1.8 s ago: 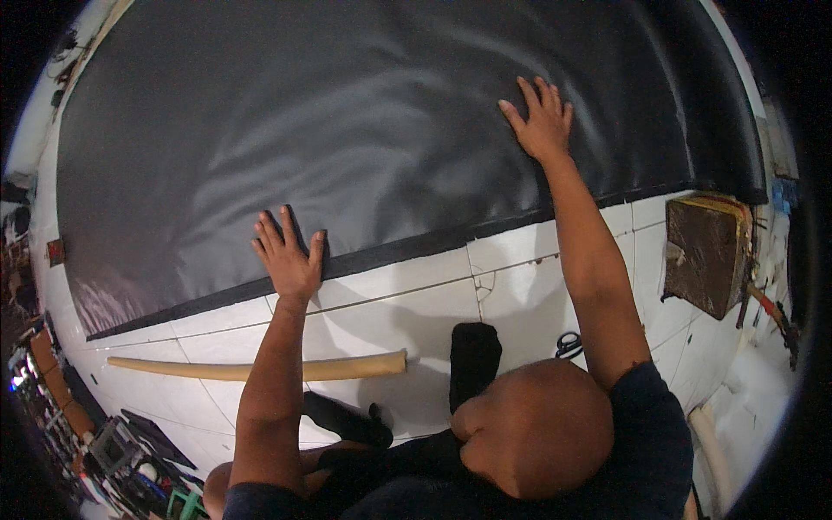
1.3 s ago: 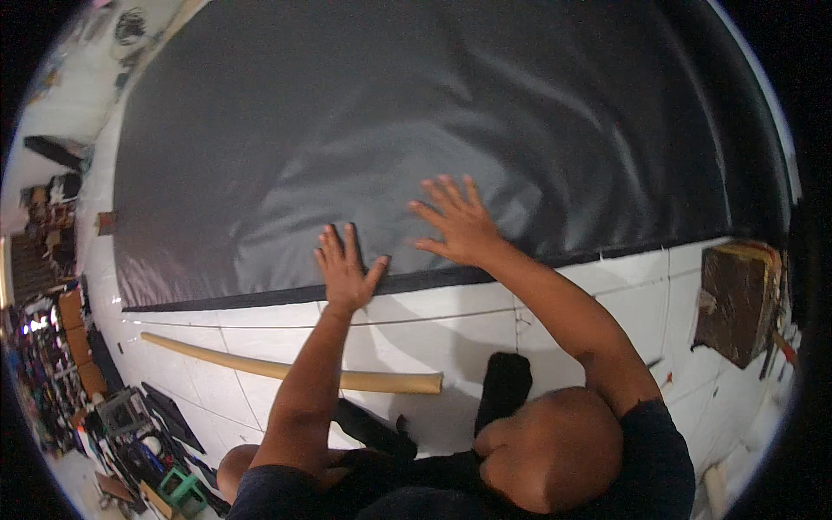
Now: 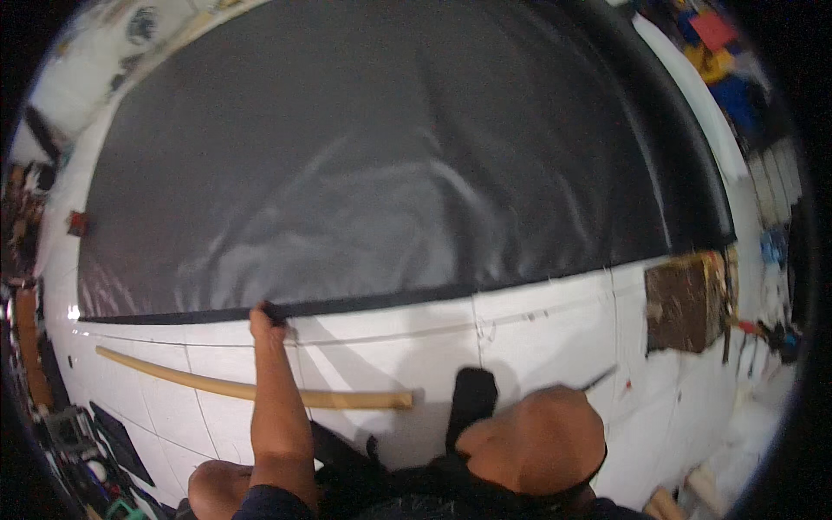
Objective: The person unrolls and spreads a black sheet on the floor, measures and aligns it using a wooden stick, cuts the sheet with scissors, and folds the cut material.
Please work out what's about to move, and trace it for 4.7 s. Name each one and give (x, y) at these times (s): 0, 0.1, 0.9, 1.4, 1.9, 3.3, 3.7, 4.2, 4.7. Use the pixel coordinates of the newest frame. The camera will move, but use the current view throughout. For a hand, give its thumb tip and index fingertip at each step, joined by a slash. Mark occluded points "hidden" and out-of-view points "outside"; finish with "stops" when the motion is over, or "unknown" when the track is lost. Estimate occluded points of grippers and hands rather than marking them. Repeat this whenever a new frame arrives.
large black vinyl sheet on a roll: (403, 149) (438, 170) (459, 186) (465, 189) (464, 184) (469, 155) (467, 142) (470, 135) (465, 147)
large black-handled scissors: (595, 382) (595, 382) (508, 355) (486, 337) (483, 333) (473, 247) (468, 225) (475, 222) (468, 214)
left hand: (269, 296)/(274, 294) (269, 292)/(275, 290) (451, 308)/(452, 282) (460, 305)/(467, 286) (461, 306)/(467, 287) (454, 319)/(464, 291) stops
right hand: (567, 392)/(576, 387) (559, 407)/(572, 397) (501, 394)/(499, 403) (481, 356)/(484, 372) (474, 353)/(481, 367) (466, 268)/(466, 290) (463, 246)/(466, 271) (468, 243)/(474, 270) (461, 231)/(466, 257)

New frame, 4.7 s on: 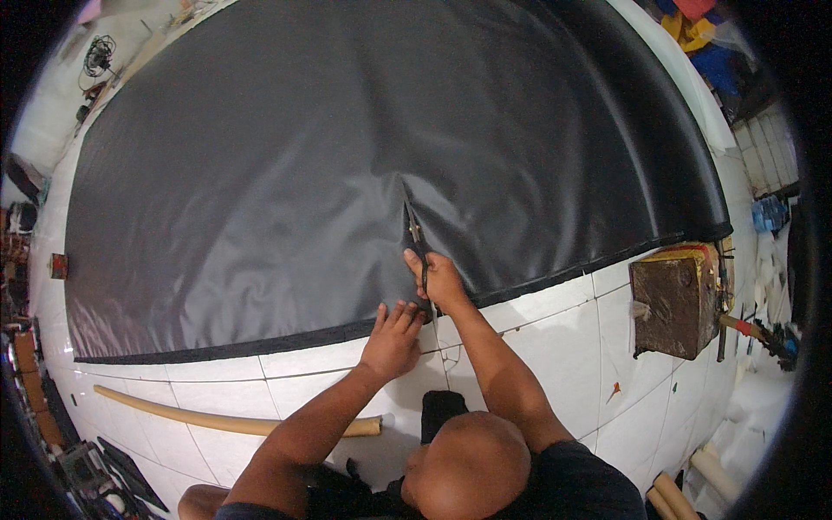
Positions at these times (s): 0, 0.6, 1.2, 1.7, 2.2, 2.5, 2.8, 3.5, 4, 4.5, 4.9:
large black vinyl sheet on a roll: (403, 156) (395, 140) (390, 140) (388, 139) (384, 102) (376, 86) (372, 78) (368, 71) (361, 58) (354, 37) (348, 28)
large black-handled scissors: (413, 230) (401, 184) (385, 124) (375, 91) (375, 94) (377, 103) (377, 88) (361, 30) (357, 34) (357, 23) (354, 6)
left hand: (412, 344)/(419, 313) (433, 344)/(429, 305) (435, 346)/(431, 306) (436, 343)/(433, 299) (366, 164)/(348, 140) (366, 172)/(346, 150) (370, 180)/(350, 158) (373, 188)/(353, 166) (331, 44)/(317, 37) (338, 46)/(322, 37) (339, 47)/(324, 39)
right hand: (407, 251)/(417, 277) (394, 201)/(404, 226) (374, 134)/(384, 159) (364, 97)/(375, 118) (365, 104)/(376, 126) (366, 120)/(379, 139) (366, 100)/(376, 119) (354, 38)/(365, 53) (348, 43)/(359, 56) (350, 29)/(359, 41) (345, 11)/(355, 21)

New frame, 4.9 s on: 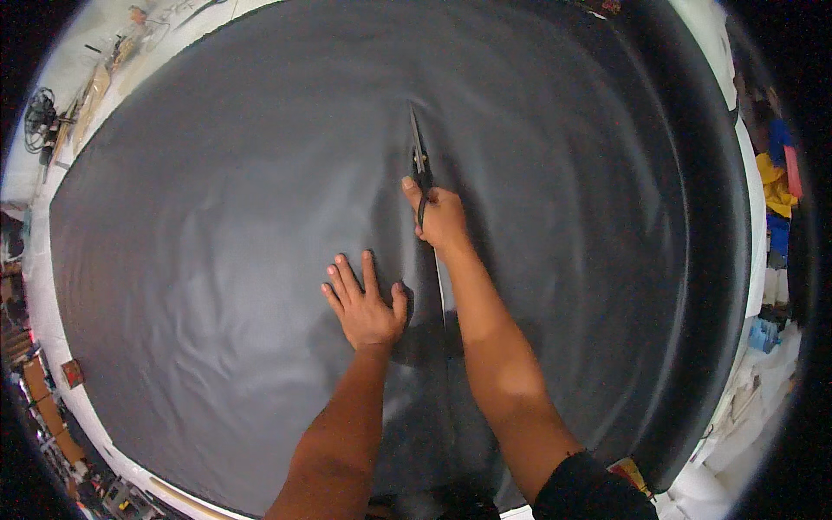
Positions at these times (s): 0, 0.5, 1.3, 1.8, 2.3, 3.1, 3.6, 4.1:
large black vinyl sheet on a roll: (410, 240) (394, 204) (577, 278) stops
rectangular black vinyl piece: hidden hidden (241, 261) (241, 261) (241, 261) (241, 261) (241, 261) (283, 480)
large black-handled scissors: (420, 157) (386, 58) outside (449, 131) (545, 399) outside outside outside
left hand: (393, 285)/(363, 254) (394, 292)/(364, 261) (404, 300)/(374, 273) (394, 295)/(363, 265) (397, 283)/(366, 254) outside outside (331, 519)/(329, 514)
right hand: (403, 177)/(421, 206) (383, 91)/(401, 118) (368, 7)/(380, 27) (455, 205)/(472, 203) (517, 411)/(545, 407) (540, 501)/(547, 497) (505, 506)/(511, 503) (468, 508)/(471, 498)

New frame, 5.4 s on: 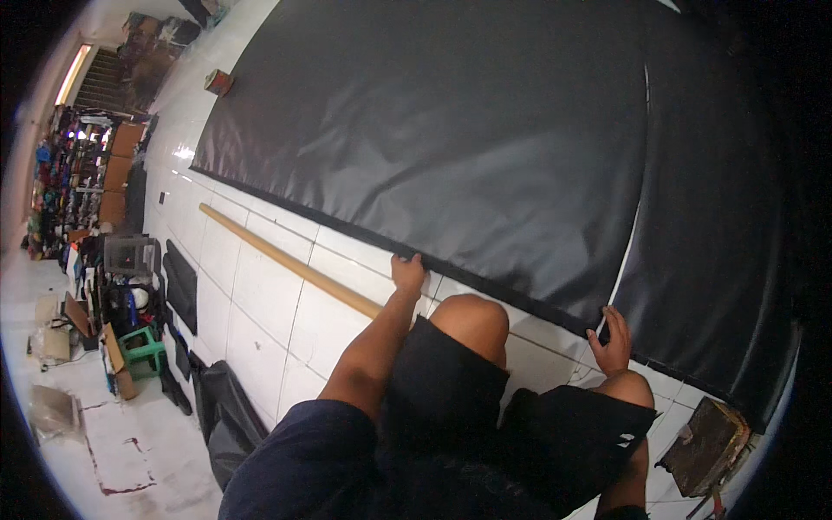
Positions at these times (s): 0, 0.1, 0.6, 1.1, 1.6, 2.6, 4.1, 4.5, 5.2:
large black vinyl sheet on a roll: (709, 221) (709, 221) (778, 206) hidden hidden hidden outside outside outside
rectangular black vinyl piece: (435, 136) (446, 110) stops
left hand: (419, 254)/(403, 253) (457, 282)/(438, 273) (398, 361)/(394, 353) (347, 410)/(341, 393) unknown
right hand: (594, 336)/(611, 311) (629, 365)/(646, 346) (745, 360)/(729, 368) unknown

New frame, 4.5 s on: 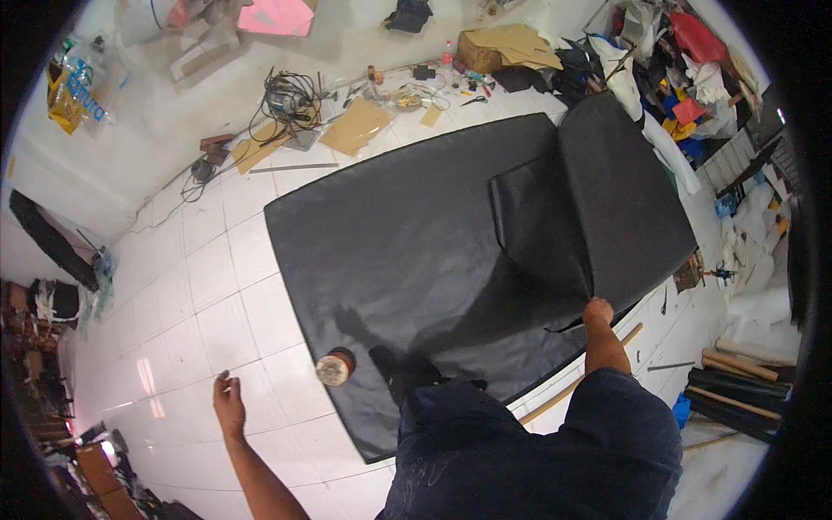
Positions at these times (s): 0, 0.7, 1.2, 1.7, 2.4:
large black vinyl sheet on a roll: (598, 208) (549, 228) (473, 279) (429, 334) (417, 354)
left hand: (235, 384)/(228, 377) (190, 356)/(190, 360) (203, 292)/(207, 289) (213, 320)/(214, 313) (349, 323)/(360, 311)
right hand: (591, 305)/(593, 304) (518, 388)/(521, 384) (347, 452)/(356, 445) (316, 480)/(322, 476) (378, 444)/(389, 441)

